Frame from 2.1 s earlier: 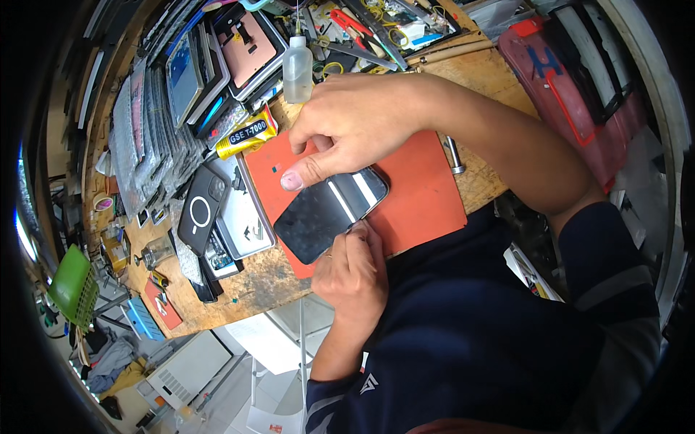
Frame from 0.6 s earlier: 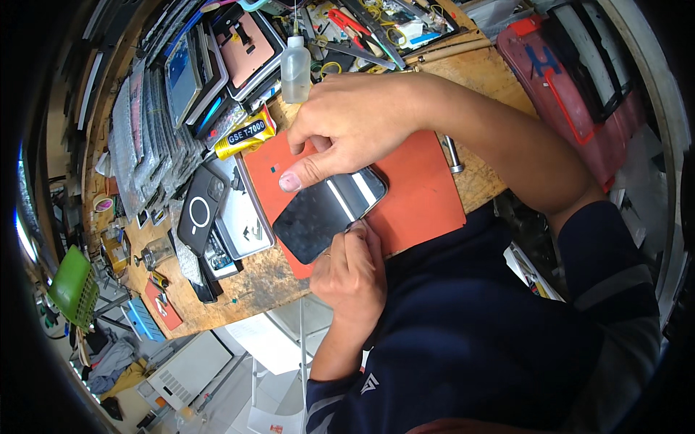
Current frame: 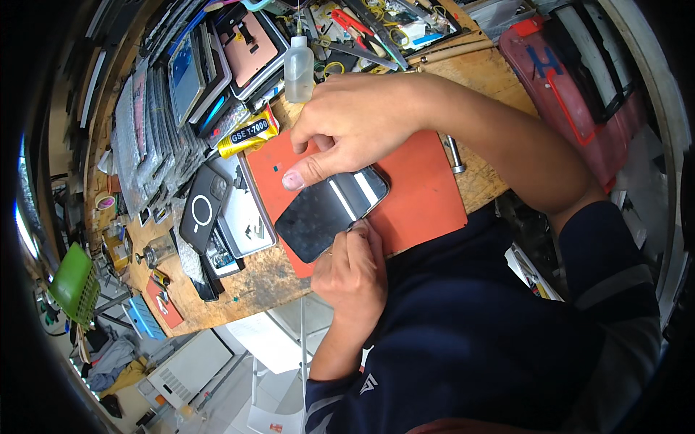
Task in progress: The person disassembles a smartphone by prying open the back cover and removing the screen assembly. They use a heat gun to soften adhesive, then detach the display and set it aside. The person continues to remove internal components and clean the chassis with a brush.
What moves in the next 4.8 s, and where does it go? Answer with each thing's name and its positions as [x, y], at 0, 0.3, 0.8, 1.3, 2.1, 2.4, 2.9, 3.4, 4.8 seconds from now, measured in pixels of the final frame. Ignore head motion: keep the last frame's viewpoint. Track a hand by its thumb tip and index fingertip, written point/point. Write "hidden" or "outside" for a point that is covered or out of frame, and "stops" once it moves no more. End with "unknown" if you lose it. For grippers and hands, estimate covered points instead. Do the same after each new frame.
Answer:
phone screen assembly: [330, 213] [330, 212] [330, 212] [331, 211] [331, 210] [331, 210] [325, 207] [291, 186] [296, 167]
phone chassis with battery: hidden hidden hidden hidden hidden hidden [340, 231] [328, 208] [328, 208]
right hand: [295, 191]/[331, 153] [294, 189]/[331, 152] [294, 190]/[335, 151] [295, 189]/[334, 152] [298, 187]/[322, 150] [299, 187]/[320, 150] [378, 183]/[343, 163] [319, 157]/[330, 134] [340, 224]/[352, 168]

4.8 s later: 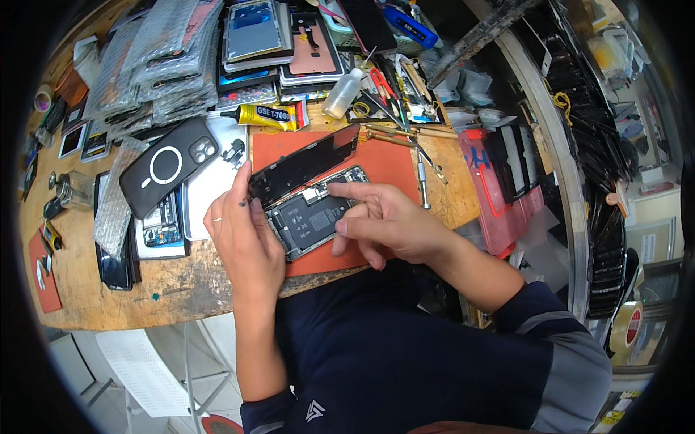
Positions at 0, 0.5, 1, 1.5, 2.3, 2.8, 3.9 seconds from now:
phone screen assembly: [304, 166] [314, 171] [297, 162] [296, 162] [296, 160] [298, 161] [302, 273]
phone chassis with battery: [317, 215] [317, 215] [317, 215] [317, 215] [317, 215] [314, 214] [275, 156]
left hand: [253, 206]/[245, 165] [259, 206]/[260, 180] [248, 204]/[240, 169] [249, 205]/[239, 169] [249, 205]/[239, 184] [254, 205]/[243, 183] [247, 279]/[245, 252]
right hand: [340, 226]/[334, 192] [333, 230]/[333, 195] [339, 217]/[330, 191] [329, 233]/[331, 197] [340, 221]/[329, 180] [333, 208]/[322, 192] [304, 151]/[301, 128]

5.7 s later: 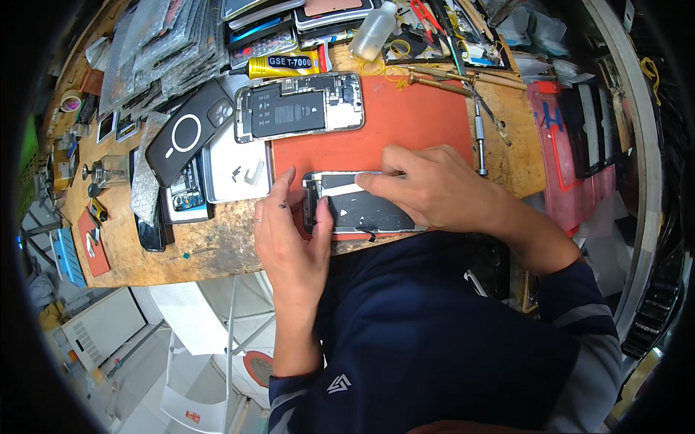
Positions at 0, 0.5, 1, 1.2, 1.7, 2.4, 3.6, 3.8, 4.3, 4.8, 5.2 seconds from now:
phone screen assembly: [366, 203] [357, 204] [352, 208] [352, 208] [343, 211] [363, 198] [349, 206] [347, 207] [341, 210] [337, 213] [370, 217]
thin flat metal pry blade: [345, 190] [337, 182] [334, 186] [334, 185] [326, 186] [424, 130] [331, 188] [330, 189] [327, 189] [320, 192] [373, 176]
left hand: [321, 205]/[291, 171] [320, 202]/[287, 168] [322, 205]/[285, 171] [321, 206]/[282, 171] [315, 205]/[273, 170] [314, 201]/[270, 166] [316, 201]/[276, 169] [317, 202]/[275, 170] [314, 203]/[270, 168] [312, 204]/[265, 169] [327, 199]/[277, 166]
right hand: [392, 198]/[375, 185] [366, 189]/[359, 177] [361, 196]/[361, 186] [359, 195]/[358, 186] [353, 200]/[358, 192] [448, 145]/[447, 144] [365, 194]/[359, 185] [363, 196]/[362, 187] [353, 200]/[362, 193] [347, 199]/[354, 192] [414, 180]/[412, 174]

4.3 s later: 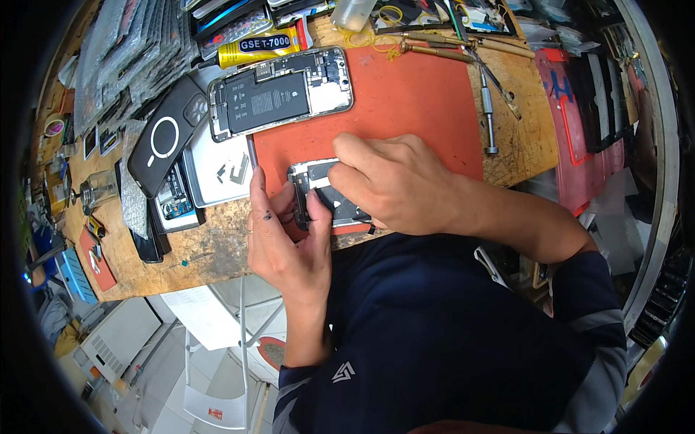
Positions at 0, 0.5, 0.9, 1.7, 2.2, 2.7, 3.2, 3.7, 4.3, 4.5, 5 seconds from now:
phone screen assembly: [339, 202] [334, 206] [371, 207] [365, 194] outside outside outside outside outside outside outside
thin flat metal pry blade: [320, 182] [314, 186] [370, 165] [425, 63] hidden hidden hidden hidden hidden hidden hidden
left hand: [309, 196]/[256, 166] [307, 197]/[250, 167] [322, 190]/[263, 162] [305, 176]/[289, 156] outside [280, 24]/[287, 11] [267, 20]/[287, 11] [251, 20]/[273, 10] [305, 35]/[293, 19] [312, 41]/[298, 19] [306, 30]/[271, 7]
right hand: [350, 191]/[360, 182] [344, 190]/[351, 182] [417, 165]/[414, 159] [412, 218]/[393, 161] outside [335, 26]/[321, 16] [340, 23]/[333, 26] [336, 24]/[348, 33] [333, 28]/[340, 29] [332, 28]/[340, 31] [344, 12]/[345, 13]

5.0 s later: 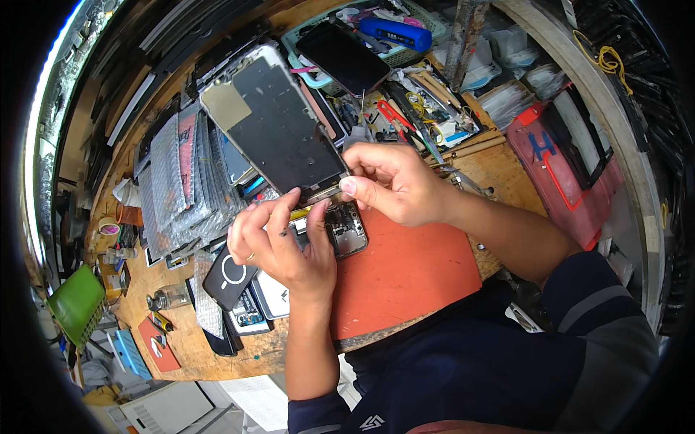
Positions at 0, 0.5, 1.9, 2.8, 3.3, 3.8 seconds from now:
phone screen assembly: [273, 125] [267, 138] [283, 133] [316, 127] [305, 130] [305, 144]
left hand: [324, 198]/[297, 190] [318, 198]/[291, 202] [306, 200]/[298, 202] [327, 204]/[319, 183] [322, 199]/[317, 187] [309, 200]/[319, 197]
right hand: [345, 186]/[346, 183] [346, 192]/[353, 186] [347, 188]/[347, 183] [339, 194]/[337, 158] [341, 196]/[326, 161] [339, 202]/[322, 183]

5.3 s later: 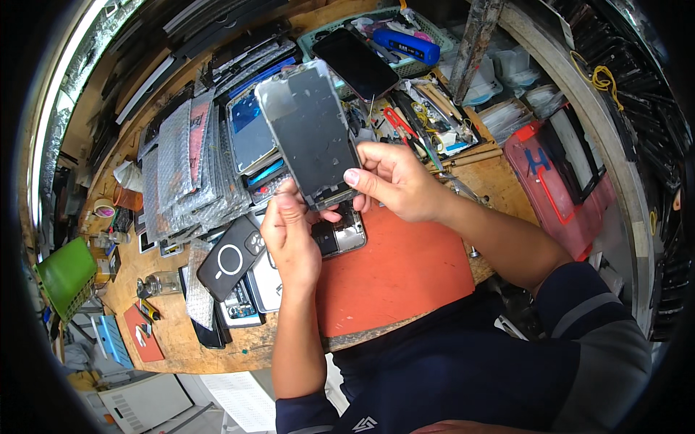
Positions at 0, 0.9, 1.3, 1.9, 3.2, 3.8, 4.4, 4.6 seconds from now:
phone screen assembly: [308, 132] [334, 210] [338, 227] [325, 134] [356, 182] [354, 208] [352, 228] [351, 223]
left hand: [293, 191]/[311, 179] [315, 212]/[310, 193] [311, 210]/[311, 194] [294, 188]/[315, 177] [299, 191]/[302, 179] [297, 188]/[292, 175] [314, 198]/[309, 192] [306, 195]/[309, 187]
right hand: [345, 177]/[348, 186] [352, 186]/[345, 179] [355, 188]/[349, 180] [349, 180]/[342, 169] [362, 141]/[358, 155] [350, 174]/[352, 184] [349, 218]/[368, 215] [352, 204]/[367, 204]

